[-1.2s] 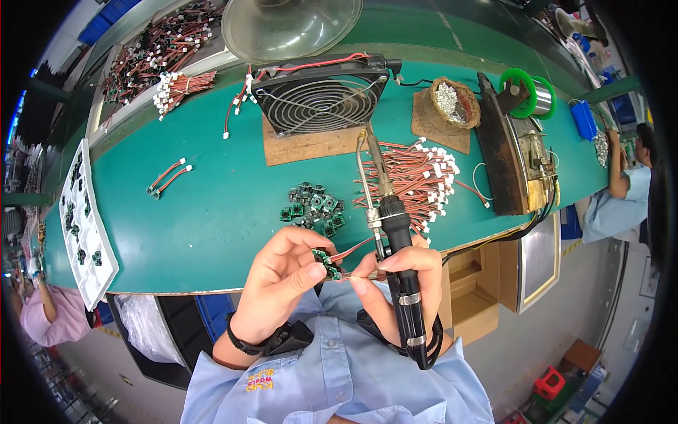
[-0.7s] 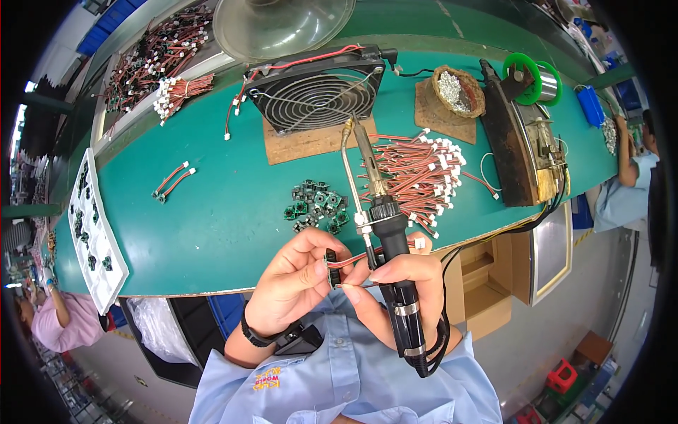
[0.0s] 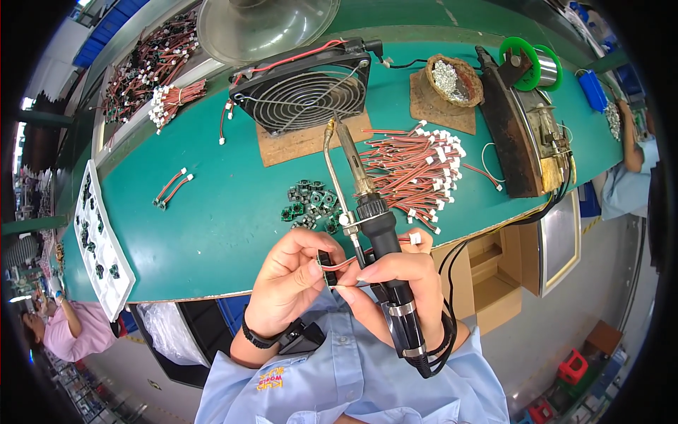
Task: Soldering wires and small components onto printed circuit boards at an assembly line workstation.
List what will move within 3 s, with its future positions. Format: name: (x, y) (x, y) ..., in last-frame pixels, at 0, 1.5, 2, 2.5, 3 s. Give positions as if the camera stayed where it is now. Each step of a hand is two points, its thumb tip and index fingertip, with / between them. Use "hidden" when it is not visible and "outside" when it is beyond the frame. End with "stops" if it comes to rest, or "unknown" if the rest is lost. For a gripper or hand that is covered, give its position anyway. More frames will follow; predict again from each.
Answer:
black soldering iron with solder feed tube: (383, 238) (434, 253) (375, 305) stops
pair of small green circuit boards with red wire leads: (328, 268) (291, 239) (281, 238) stops
left hand: (310, 265)/(326, 247) (283, 240)/(284, 235) (274, 242)/(267, 228) (278, 243)/(268, 239) (281, 245)/(268, 246)
right hand: (342, 288)/(364, 272) (382, 319)/(421, 277) (370, 340)/(372, 323) unknown

